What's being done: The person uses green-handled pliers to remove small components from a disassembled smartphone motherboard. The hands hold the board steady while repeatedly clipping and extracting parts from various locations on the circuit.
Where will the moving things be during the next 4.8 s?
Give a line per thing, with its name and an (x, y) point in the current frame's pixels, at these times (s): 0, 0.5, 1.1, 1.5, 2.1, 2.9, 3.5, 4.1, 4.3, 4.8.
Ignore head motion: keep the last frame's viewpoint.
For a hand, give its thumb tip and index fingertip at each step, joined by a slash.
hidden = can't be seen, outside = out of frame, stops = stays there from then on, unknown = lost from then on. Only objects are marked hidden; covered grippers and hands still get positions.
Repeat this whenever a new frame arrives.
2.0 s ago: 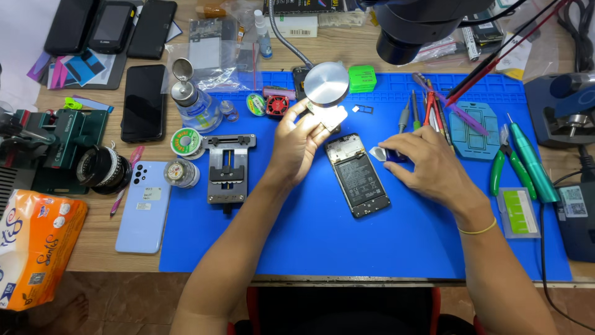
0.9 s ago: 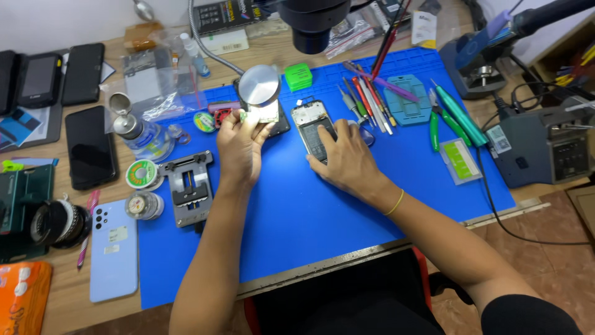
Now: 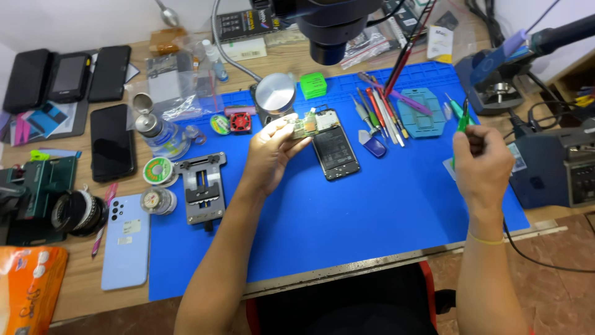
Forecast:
smartphone motherboard: (303, 126) (292, 133) (288, 138) (292, 141) stops
green-handled pliers: (463, 123) (339, 147) (325, 142) (320, 146) stops
left hand: (293, 127)/(297, 119) (292, 127)/(286, 113) (296, 143)/(286, 126) (307, 146)/(301, 128) stops
right hand: (462, 134)/(465, 130) (334, 159)/(343, 135) (319, 152)/(314, 129) (317, 153)/(309, 131) (316, 154)/(310, 136) (315, 154)/(307, 136) (314, 154)/(305, 135) (316, 154)/(305, 135) (318, 153)/(305, 136) (322, 152)/(309, 134)

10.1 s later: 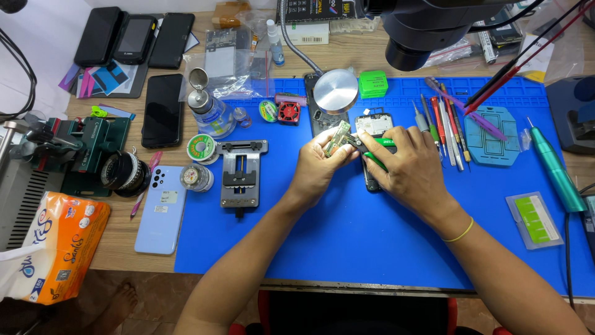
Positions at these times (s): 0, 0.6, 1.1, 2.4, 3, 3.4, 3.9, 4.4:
smartphone motherboard: (338, 139) (337, 140) (338, 140) (342, 145) (348, 147) (346, 146) (342, 134) (342, 141)
green-handled pliers: (374, 151) (374, 150) (374, 151) (381, 157) (391, 148) stops
left hand: (352, 145)/(347, 126) (352, 146)/(346, 125) (354, 147)/(349, 126) (353, 153)/(350, 126) (341, 142)/(353, 128) (339, 141)/(351, 123) (347, 144)/(349, 119) (345, 144)/(350, 122)
right hand: (370, 156)/(362, 134) (371, 154)/(363, 139) (369, 154)/(362, 135) (374, 162)/(369, 150) (376, 154)/(379, 131) (380, 152)/(384, 128) (369, 151)/(372, 128) (375, 151)/(378, 128)

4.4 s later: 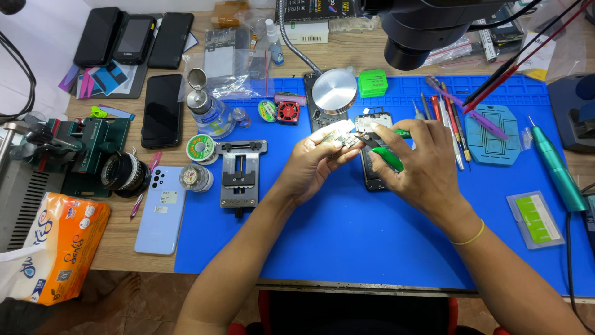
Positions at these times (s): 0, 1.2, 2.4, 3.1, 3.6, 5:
green-handled pliers: (385, 147) (377, 153) (376, 153) (374, 153) (370, 151) (370, 149)
right hand: (373, 151)/(376, 128) (368, 158)/(366, 138) (364, 155)/(366, 135) (363, 155)/(364, 135) (361, 154)/(361, 137) (368, 155)/(363, 139)

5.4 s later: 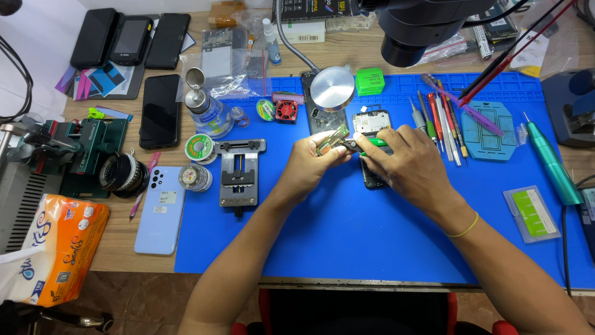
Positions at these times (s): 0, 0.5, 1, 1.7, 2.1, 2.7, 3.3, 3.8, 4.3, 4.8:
smartphone motherboard: (332, 140) (331, 145) (341, 136) (346, 136) (348, 137) (348, 143) (348, 149) (349, 147) (333, 133) (338, 136)
green-handled pliers: (368, 148) (369, 154) (374, 156) (385, 151) (383, 153) (385, 156) (388, 171) (392, 163) (391, 150) (384, 150)
left hand: (349, 148)/(346, 130) (342, 158)/(340, 136) (342, 136)/(345, 117) (340, 135)/(350, 115) (343, 139)/(352, 117) (347, 147)/(355, 125) (347, 157)/(362, 136) (346, 153)/(357, 130) (330, 131)/(330, 121) (338, 137)/(335, 125)
right hand: (367, 154)/(360, 139) (366, 160)/(361, 145) (369, 159)/(362, 143) (370, 155)/(373, 133) (369, 155)/(370, 136) (378, 158)/(372, 149) (381, 156)/(381, 178) (376, 157)/(377, 166) (375, 154)/(381, 134) (368, 155)/(374, 132)

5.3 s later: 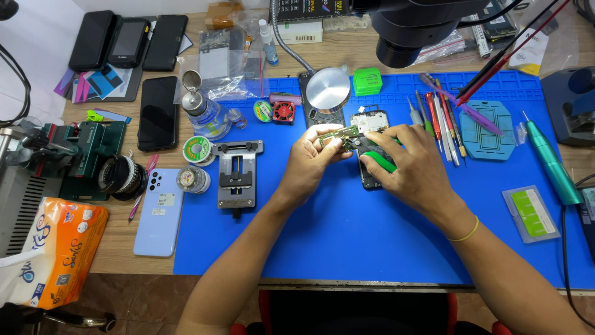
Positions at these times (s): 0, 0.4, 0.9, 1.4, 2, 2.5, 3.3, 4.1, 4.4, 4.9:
smartphone motherboard: (339, 138) (346, 135) (342, 137) (338, 142) (340, 151) (333, 139) (332, 138) (330, 132) (336, 135) (337, 136)
green-handled pliers: (377, 153) (381, 152) (379, 153) (377, 157) (380, 164) (385, 149) (370, 151) (375, 151) (371, 149) (369, 152)
left hand: (339, 139)/(339, 125) (353, 151)/(347, 117) (346, 148)/(345, 121) (341, 143)/(345, 120) (346, 155)/(357, 138) (338, 143)/(332, 128) (344, 146)/(341, 124) (337, 140)/(332, 117) (341, 144)/(335, 120) (347, 146)/(338, 121)
right hand: (363, 156)/(368, 136) (366, 153)/(365, 138) (364, 155)/(368, 136) (367, 158)/(364, 144) (381, 161)/(371, 162) (373, 157)/(375, 133) (360, 153)/(365, 131) (362, 154)/(367, 130) (359, 153)/(362, 131) (356, 156)/(359, 134)

